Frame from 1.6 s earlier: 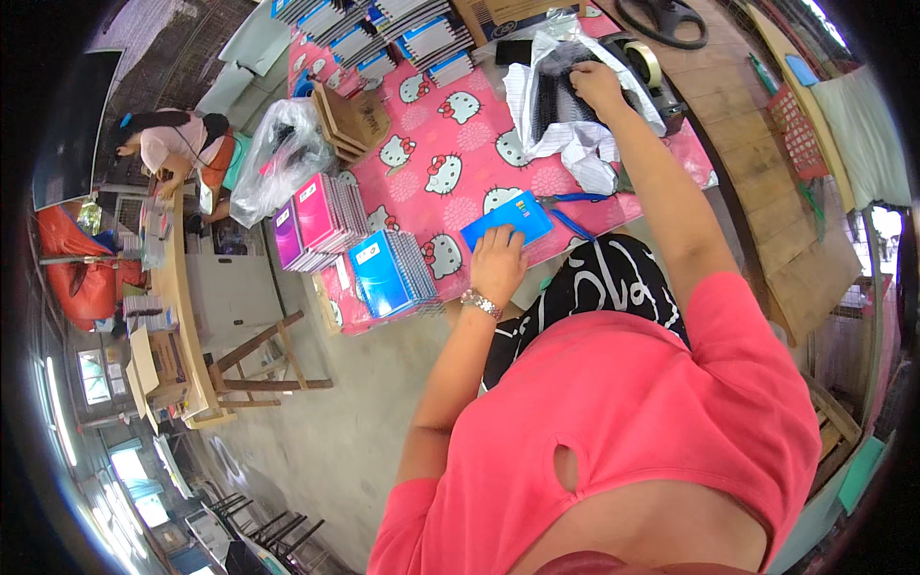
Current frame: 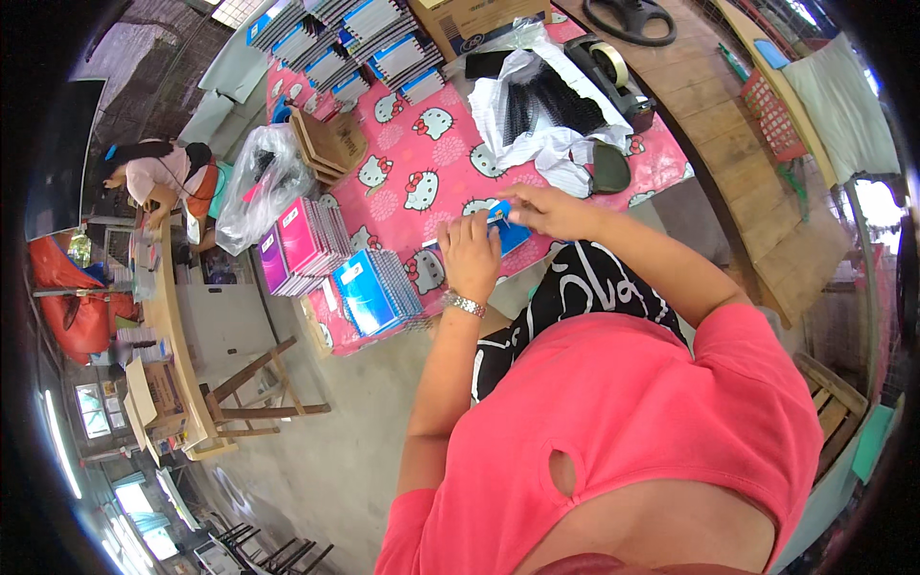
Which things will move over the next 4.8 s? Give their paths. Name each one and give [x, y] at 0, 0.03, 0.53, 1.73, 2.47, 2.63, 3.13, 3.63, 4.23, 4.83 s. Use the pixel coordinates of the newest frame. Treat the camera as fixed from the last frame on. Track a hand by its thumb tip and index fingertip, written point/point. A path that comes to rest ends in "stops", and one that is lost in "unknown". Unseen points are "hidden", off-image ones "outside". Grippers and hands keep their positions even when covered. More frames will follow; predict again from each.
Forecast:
blue spiral notebook: [489, 231] [490, 232] [488, 233] [484, 246] [486, 247] [487, 239] [480, 235] [475, 233] [461, 229] [367, 289]
blue-handled cutting pliers: [543, 216] [543, 216] [543, 216] [543, 216] [543, 216] [543, 216] [536, 218] [481, 259] [484, 271] [551, 208]
dark green rubber pad: [609, 168] [609, 168] hidden [505, 228] [494, 212] [555, 179] [606, 168] stops
black spiral binding coil: hidden hidden hidden hidden [488, 235] [477, 226] [463, 222] [463, 219] [460, 222] hidden
left hand: [494, 229]/[484, 216] [496, 230]/[486, 216] [498, 239]/[492, 226] [500, 248]/[479, 232] [473, 243]/[458, 234] [464, 243]/[452, 235] [448, 245]/[440, 240] [447, 252]/[442, 248] [438, 260]/[432, 252] [359, 278]/[342, 256]
right hand: [516, 218]/[499, 203] [515, 219]/[500, 201] [574, 187]/[570, 172] [516, 228]/[495, 226] [502, 226]/[486, 221] [555, 199]/[543, 179] [548, 231]/[541, 200] [504, 275]/[491, 243] [484, 265]/[478, 264] [535, 122]/[541, 112]

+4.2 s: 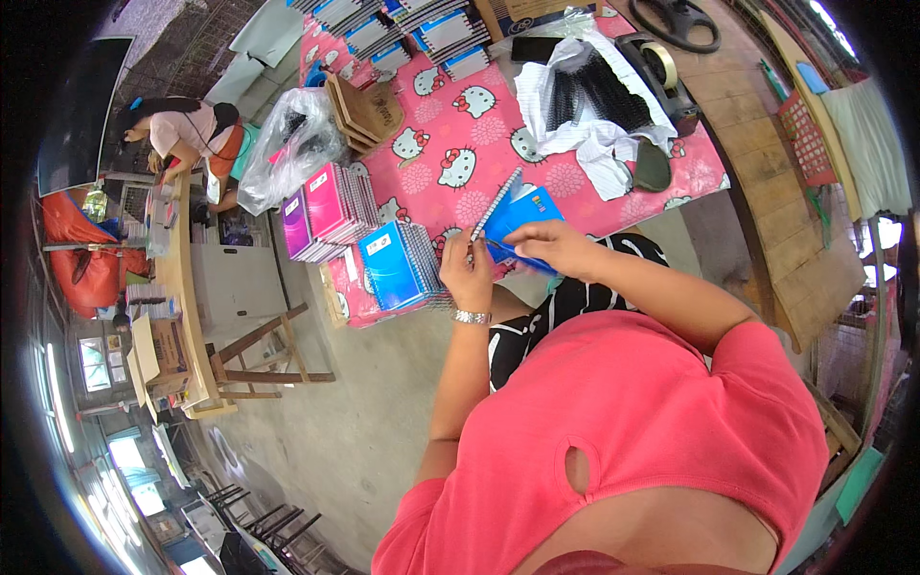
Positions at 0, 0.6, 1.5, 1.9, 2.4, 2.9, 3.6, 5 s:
blue spiral notebook: [497, 210] [393, 260] stops
blue-handled cutting pliers: [517, 254] [589, 201] stops
dark green rubber pad: [651, 167] [651, 167] [651, 167] [651, 167] [651, 167] [651, 167] [651, 167] [556, 214]
left hand: [469, 238]/[465, 230] [385, 248]/[370, 224] [535, 244]/[536, 225] [518, 226]/[517, 215] [525, 221]/[521, 208] [528, 219]/[522, 208] [536, 219]/[532, 202] [527, 236]/[514, 220]
right hand: [518, 249]/[511, 247] [580, 112]/[587, 103] [567, 97]/[581, 94] [576, 90]/[575, 94] [594, 89]/[595, 89] [558, 204]/[547, 192] [553, 210]/[542, 192] [556, 228]/[545, 212]

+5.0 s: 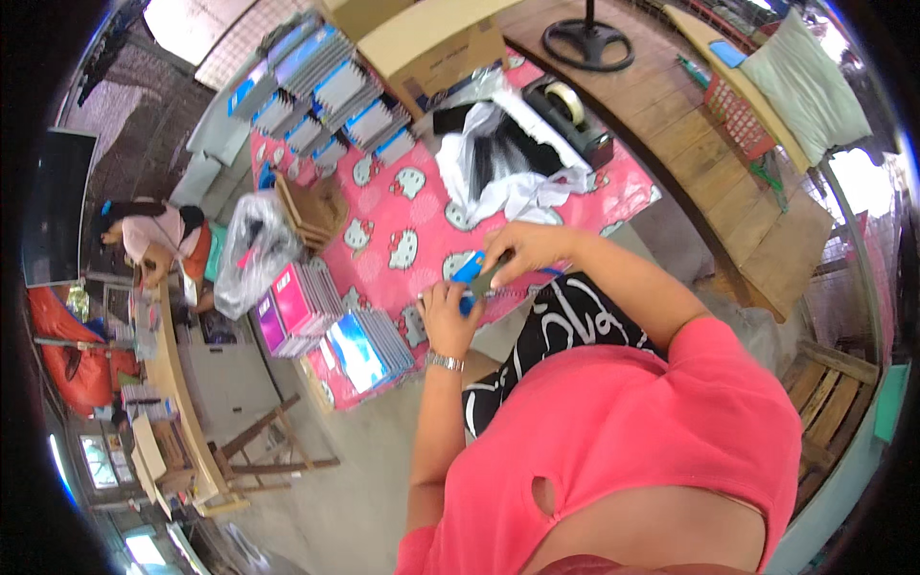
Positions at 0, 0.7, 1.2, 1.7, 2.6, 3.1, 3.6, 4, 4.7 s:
blue spiral notebook: [464, 298] [468, 299] [465, 295] [469, 299] [468, 282] [465, 279] [454, 272] [344, 340] [356, 348]
blue-handled cutting pliers: [527, 251] [527, 251] [527, 251] [527, 251] [525, 259] [458, 311] [471, 322] [520, 253] [520, 253]
dark green rubber pad: [489, 276] [487, 281] [475, 276] [457, 274] [578, 213] stops
black spiral binding coil: hidden hidden [483, 285] [470, 286] [454, 269] [459, 272] [451, 267] hidden hidden
left hand: [478, 298]/[462, 286] [484, 295]/[463, 281] [479, 295]/[458, 280] [458, 295]/[444, 284] [441, 295]/[430, 288] [446, 301]/[435, 292] [440, 304]/[436, 296] [338, 368]/[327, 362] [364, 362]/[346, 360]
right hand: [497, 286]/[485, 273] [521, 270]/[508, 268] [515, 263]/[503, 264] [491, 263]/[475, 260] [538, 272]/[526, 241] [487, 323]/[467, 294] [472, 315]/[466, 310] [521, 229]/[517, 214] [481, 171]/[488, 148]

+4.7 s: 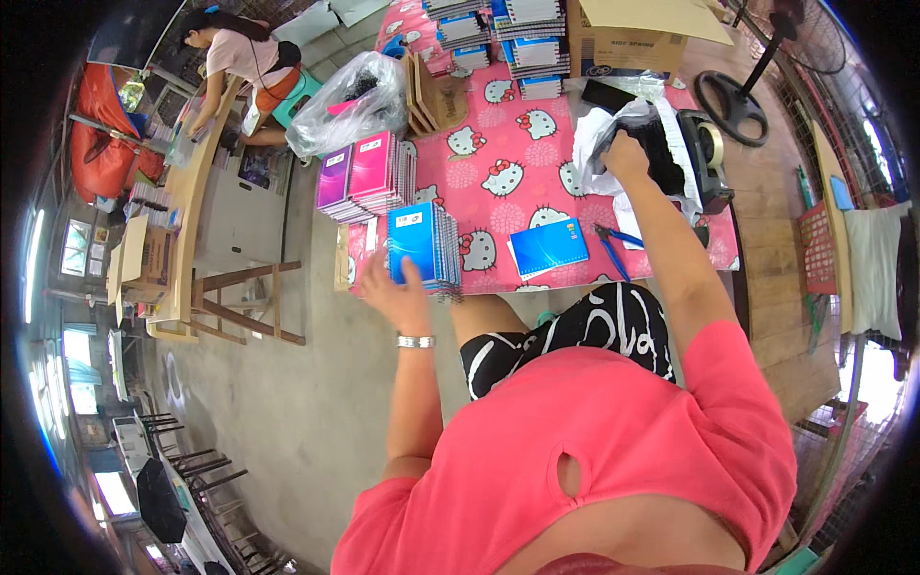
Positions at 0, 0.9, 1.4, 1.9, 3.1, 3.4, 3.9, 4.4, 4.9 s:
blue spiral notebook: [549, 246] [550, 237] [527, 251] [528, 250] [532, 260] [530, 259] [532, 256] stops
dark green rubber pad: [700, 236] [700, 236] [700, 236] [700, 236] [589, 248] [589, 247] [576, 243] [583, 207] [586, 212]
black spiral binding coil: hidden hidden hidden hidden [557, 266] [555, 264] [552, 258] [533, 247] [532, 248]
left hand: [412, 261]/[395, 250] [540, 246]/[537, 237] [551, 255]/[551, 244] [553, 257]/[552, 242] [546, 272]/[539, 251] [546, 271]/[535, 250] [548, 268]/[536, 247] [527, 256]/[526, 240] [525, 257]/[528, 241]
right hand: [601, 154]/[617, 139] [588, 240]/[589, 210] [579, 251]/[568, 230] [574, 257]/[566, 245] [581, 266]/[565, 247] [584, 260]/[560, 242] [572, 263]/[553, 245] [548, 260]/[554, 246] [546, 261]/[549, 253]

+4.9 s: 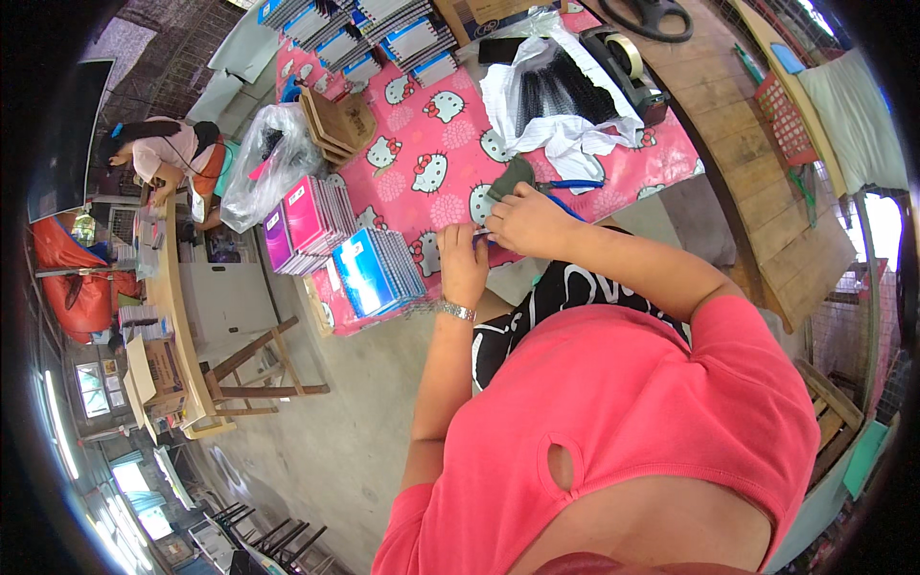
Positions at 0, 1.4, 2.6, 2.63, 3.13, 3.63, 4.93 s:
blue spiral notebook: [482, 234] [498, 246] [469, 221] [469, 221] [464, 215] [363, 280] [363, 274]
blue-handled cutting pliers: [562, 191] [562, 191] [490, 253] [481, 255] [481, 276] [493, 242] [409, 283]
dark green rubber pad: [512, 178] [501, 222] [621, 161] stops
black spiral binding coil: [482, 231] [499, 241] [460, 217] [459, 217] [458, 212] hidden hidden
left hand: [480, 242]/[475, 226] [487, 246]/[475, 233] [449, 247]/[443, 238] [449, 247]/[444, 237] [446, 254]/[439, 241] [341, 236]/[340, 228] [405, 309]/[402, 312]
right hand: [499, 240]/[499, 229] [511, 237]/[500, 226] [507, 265]/[493, 230] [501, 270]/[485, 235] [475, 274]/[464, 267] [491, 248]/[486, 248] [412, 262]/[401, 258]

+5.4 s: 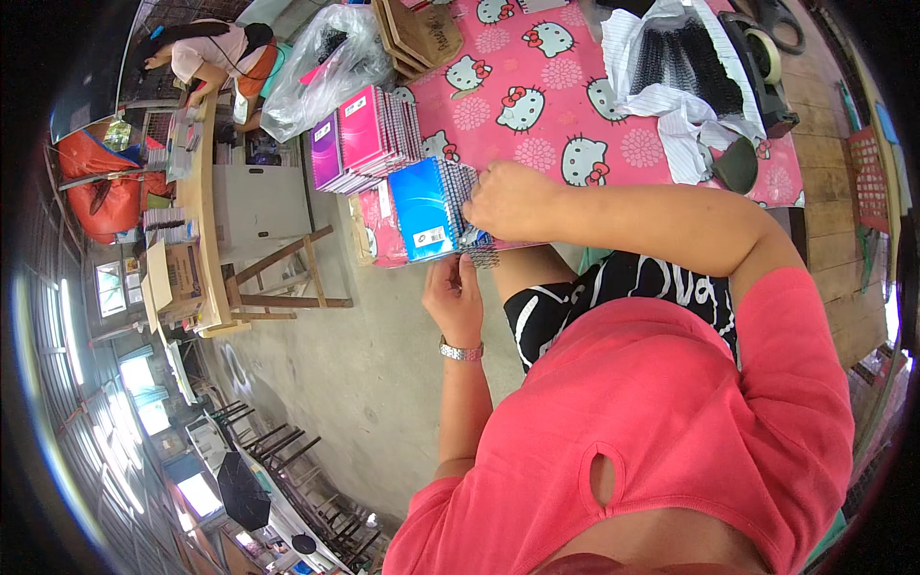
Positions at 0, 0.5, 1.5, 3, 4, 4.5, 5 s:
blue-handled cutting pliers: [476, 234] [481, 232] [495, 221] [488, 234] [492, 235] [497, 233] [500, 229]
left hand: [463, 257]/[461, 260] [463, 257]/[461, 256] [469, 261]/[463, 258] [475, 252]/[470, 254] [486, 253]/[481, 251] stops
right hand: [490, 218]/[492, 210] [489, 209]/[482, 201] [506, 211]/[501, 204] [502, 215]/[499, 209] [506, 220]/[510, 213] [510, 217]/[514, 211] [517, 216]/[523, 212]

